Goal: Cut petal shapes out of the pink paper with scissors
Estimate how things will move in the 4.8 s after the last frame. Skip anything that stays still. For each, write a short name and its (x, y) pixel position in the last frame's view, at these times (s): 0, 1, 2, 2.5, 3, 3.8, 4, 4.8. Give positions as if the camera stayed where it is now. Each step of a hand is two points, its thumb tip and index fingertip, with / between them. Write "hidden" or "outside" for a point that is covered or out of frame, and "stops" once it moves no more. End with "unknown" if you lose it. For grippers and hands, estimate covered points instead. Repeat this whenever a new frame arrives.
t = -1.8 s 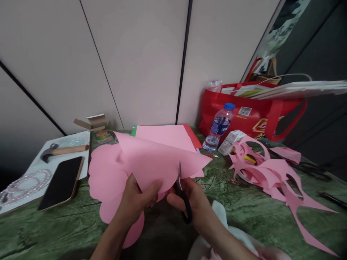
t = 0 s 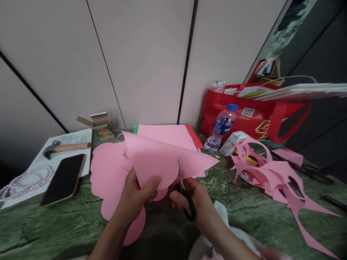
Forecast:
black-handled scissors: (183, 190) (182, 191) (176, 195) (176, 194) (173, 207) (174, 190) (173, 190) (171, 193)
pink paper sheet with petal cuts: (160, 160) (158, 158) (161, 162) (162, 161) (151, 158) (163, 160) (158, 161) (156, 159)
left hand: (160, 176)/(151, 175) (156, 171)/(148, 169) (159, 167)/(159, 164) (155, 168)/(151, 163) (147, 163)/(142, 161) (156, 176)/(151, 182) (152, 171)/(151, 184) (155, 171)/(154, 176)
right hand: (167, 193)/(172, 186) (165, 194)/(173, 190) (162, 199)/(166, 196) (161, 208)/(166, 194) (159, 230)/(162, 219) (167, 180)/(160, 182) (165, 184)/(160, 182) (163, 189)/(163, 195)

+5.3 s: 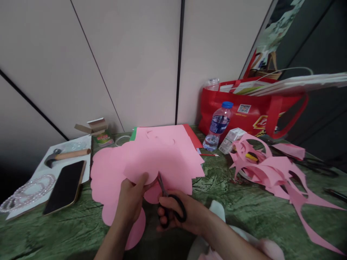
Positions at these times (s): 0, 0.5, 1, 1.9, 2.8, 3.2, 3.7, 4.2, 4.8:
black-handled scissors: (166, 198) (172, 189) (174, 189) (174, 190) (175, 192) stops
pink paper sheet with petal cuts: (155, 162) (163, 165) (163, 166) stops
left hand: (150, 172)/(149, 166) (157, 177)/(155, 179) (156, 178)/(147, 172) (156, 178)/(151, 178) (155, 179)/(146, 172) (156, 176)/(149, 171) (153, 178)/(144, 173) (154, 179)/(147, 176) (154, 179)/(146, 177)
right hand: (158, 198)/(159, 204) (160, 194)/(161, 195) (160, 202)/(165, 198) (162, 198)/(163, 195) (158, 200)/(167, 200) (158, 200)/(165, 200) (159, 207)/(165, 201) (159, 207)/(166, 200) (159, 202)/(167, 201)

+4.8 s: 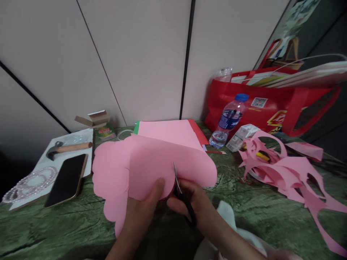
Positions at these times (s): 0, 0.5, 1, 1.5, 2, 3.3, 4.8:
left hand: (157, 177)/(149, 174) (156, 177)/(149, 174) (156, 176)/(148, 171) (157, 175)/(148, 168) (155, 175)/(148, 171) (164, 179)/(152, 173) (162, 178)/(147, 164)

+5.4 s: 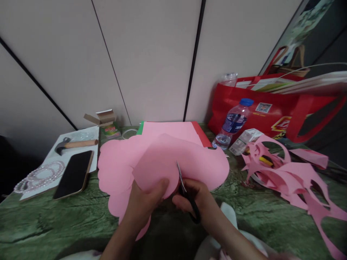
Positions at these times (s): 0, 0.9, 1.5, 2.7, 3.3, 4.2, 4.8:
left hand: (167, 176)/(156, 165) (166, 175)/(158, 174) (165, 174)/(158, 177) (172, 178)/(165, 171) (171, 177)/(165, 171) (169, 176)/(162, 169) (169, 178)/(163, 169)

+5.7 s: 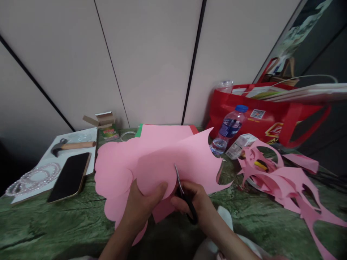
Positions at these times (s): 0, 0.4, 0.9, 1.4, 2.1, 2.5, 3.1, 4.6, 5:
pink paper sheet with petal cuts: (176, 166) (175, 168) (175, 169) (175, 173) (173, 174) (173, 174) (170, 175) (165, 176) (164, 176)
left hand: (166, 180)/(160, 172) (164, 180)/(159, 175) (164, 178)/(160, 191) (169, 184)/(166, 178) (168, 183)/(164, 178) (167, 182)/(164, 179) (165, 181)/(161, 177) (170, 186)/(168, 188) (170, 186)/(168, 179)

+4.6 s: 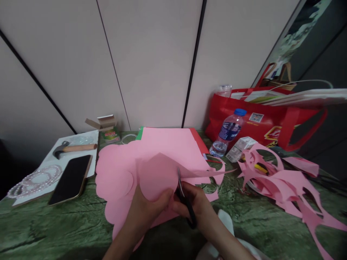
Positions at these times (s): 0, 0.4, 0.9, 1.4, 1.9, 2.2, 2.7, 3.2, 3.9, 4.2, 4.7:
pink paper sheet with petal cuts: (166, 178) (164, 178) (163, 178) (162, 176) (161, 175) (160, 174) (161, 178) (161, 178) (160, 178) stops
left hand: (171, 188)/(169, 190) (170, 188)/(168, 182) (168, 187)/(168, 181) (167, 186)/(163, 194) (164, 183)/(157, 202) (162, 177)/(165, 201) (171, 185)/(164, 207) stops
right hand: (167, 211)/(176, 202) (168, 206)/(174, 201) (167, 204)/(173, 202) (167, 204)/(174, 202) (167, 203)/(174, 204) (168, 207)/(173, 204) (167, 212)/(174, 201) (168, 208)/(175, 200) (168, 207)/(173, 201) stops

